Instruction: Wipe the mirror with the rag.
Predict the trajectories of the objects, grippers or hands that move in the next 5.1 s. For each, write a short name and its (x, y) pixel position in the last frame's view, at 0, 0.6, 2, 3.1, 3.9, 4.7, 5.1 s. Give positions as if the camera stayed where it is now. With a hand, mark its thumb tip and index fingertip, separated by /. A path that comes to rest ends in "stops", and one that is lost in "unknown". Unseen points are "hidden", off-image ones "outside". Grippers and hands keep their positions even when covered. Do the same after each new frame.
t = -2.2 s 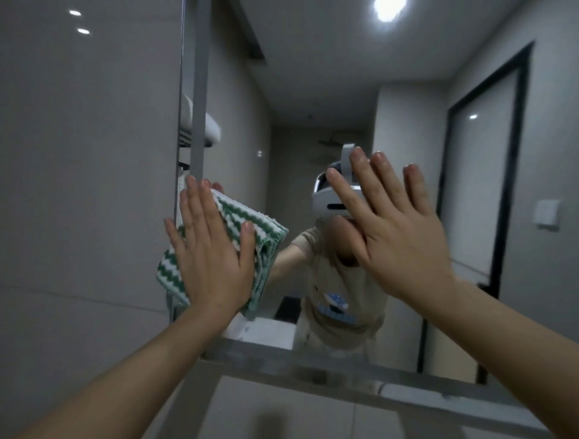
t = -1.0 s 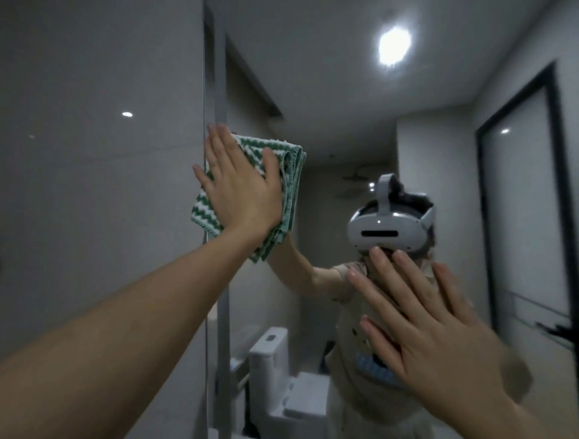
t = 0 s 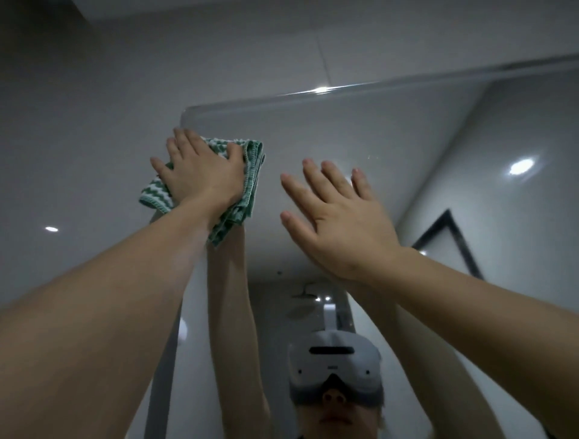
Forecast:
green and white striped rag: (208, 184) (205, 182) outside hidden outside (204, 181) (201, 158)
left hand: (228, 143)/(182, 125) (223, 141)/(181, 123) outside outside (212, 421)/(149, 363) (223, 141)/(188, 118) (217, 121)/(184, 101)
right hand: (283, 208)/(283, 164) (284, 207)/(284, 163) outside outside outside/(315, 362) (269, 177)/(258, 146) (261, 160)/(251, 128)

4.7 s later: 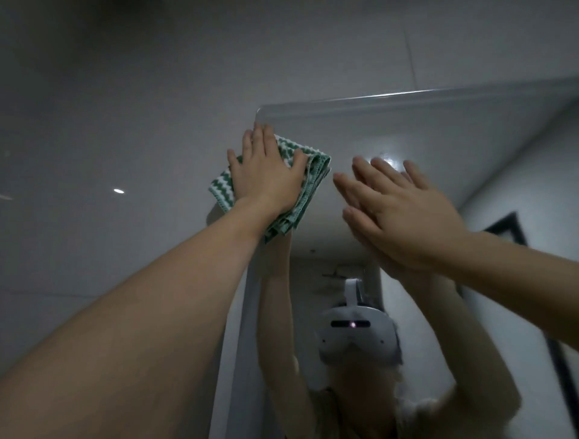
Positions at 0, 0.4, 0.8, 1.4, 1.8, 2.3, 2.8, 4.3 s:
green and white striped rag: (273, 184) (270, 158) (269, 179) (252, 360) outside outside outside outside
left hand: (296, 147)/(263, 120) (291, 123)/(259, 99) (292, 142)/(258, 116) (288, 319)/(246, 269) outside outside outside outside
right hand: (350, 202)/(335, 161) (339, 178)/(329, 139) (342, 186)/(344, 147) (379, 367)/(383, 307) outside outside outside outside

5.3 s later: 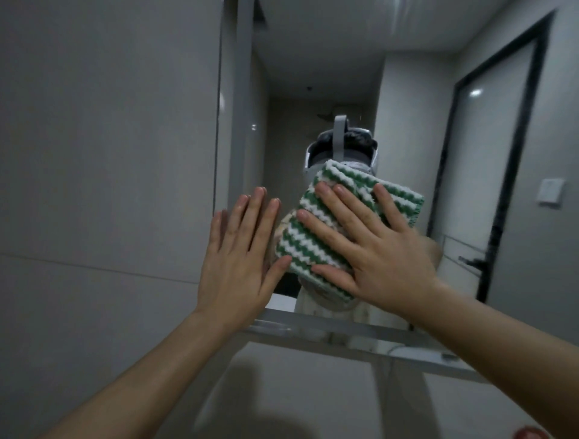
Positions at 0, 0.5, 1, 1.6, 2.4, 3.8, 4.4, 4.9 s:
green and white striped rag: (348, 231) (387, 227) (389, 267) (387, 299) outside outside (539, 5) (530, 227)
left hand: (288, 246)/(270, 198) (317, 239)/(301, 194) (321, 274)/(305, 225) (322, 277)/(317, 234) outside outside (451, 70)/(434, 15) (452, 248)/(435, 199)
right hand: (313, 256)/(308, 202) (328, 232)/(340, 187) (334, 267)/(350, 225) (345, 297)/(352, 256) outside outside outside (482, 219)/(506, 171)

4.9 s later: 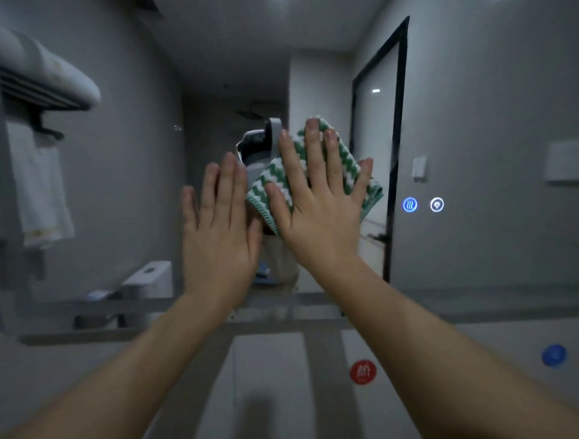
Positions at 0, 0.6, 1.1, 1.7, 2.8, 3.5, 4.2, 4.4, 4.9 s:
green and white striped rag: (314, 183) (326, 259) (403, 282) (508, 287) (281, 279) (530, 266) (454, 282) (376, 287) (370, 279)
left hand: (254, 210)/(234, 165) (260, 277)/(244, 230) (349, 300)/(342, 248) (412, 292)/(404, 247) (222, 279)/(212, 231) (467, 275)/(462, 233) (367, 280)/(360, 239) (284, 277)/(276, 232) (317, 268)/(305, 222)
right hand: (274, 179)/(289, 134) (289, 259)/(298, 215) (367, 286)/(364, 247) (473, 282)/(482, 243) (241, 288)/(234, 246) (488, 273)/(483, 235) (410, 285)/(415, 243) (332, 292)/(339, 248) (334, 289)/(322, 252)

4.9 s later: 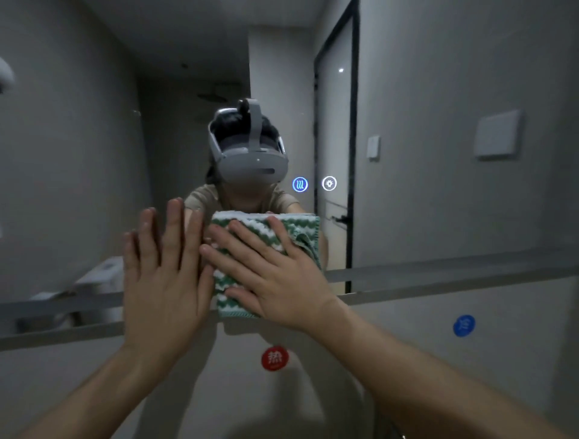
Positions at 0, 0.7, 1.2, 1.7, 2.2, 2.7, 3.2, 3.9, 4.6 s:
green and white striped rag: (267, 262) (452, 232) (473, 54) outside outside outside outside (480, 26) (479, 55)
left hand: (206, 255)/(188, 205) (401, 244)/(388, 203) (418, 68)/(407, 17) outside outside outside outside (427, 66)/(408, 17) (428, 79)/(409, 29)
right hand: (228, 275)/(212, 237) (415, 245)/(409, 208) (435, 67)/(428, 19) outside outside outside outside (449, 15)/outside (444, 48)/outside

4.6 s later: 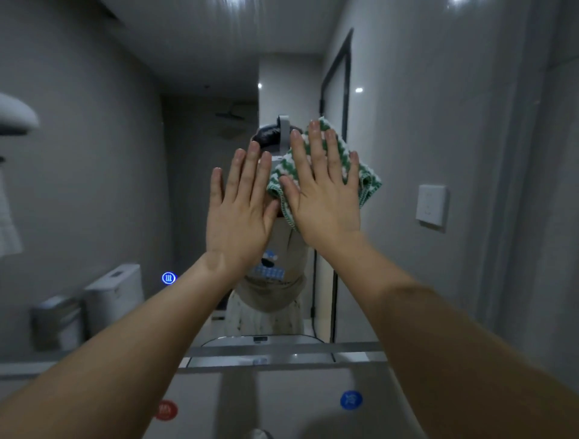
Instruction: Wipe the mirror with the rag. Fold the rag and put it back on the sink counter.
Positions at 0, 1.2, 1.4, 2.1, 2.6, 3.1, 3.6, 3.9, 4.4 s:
green and white striped rag: (322, 177) (322, 177) (323, 177) (323, 180) (325, 177) (304, 259) (283, 368) outside outside
left hand: (275, 196)/(261, 154) (275, 207)/(258, 156) (276, 203)/(259, 152) (271, 221)/(261, 170) (279, 234)/(259, 178) (273, 259)/(260, 201) (242, 335)/(226, 252) (199, 397)/(179, 303) outside
right hand: (286, 173)/(301, 129) (304, 214)/(306, 160) (308, 215)/(310, 164) (304, 217)/(309, 156) (304, 218)/(312, 162) (314, 266)/(302, 250) (308, 306)/(291, 281) (254, 379)/(219, 366) outside

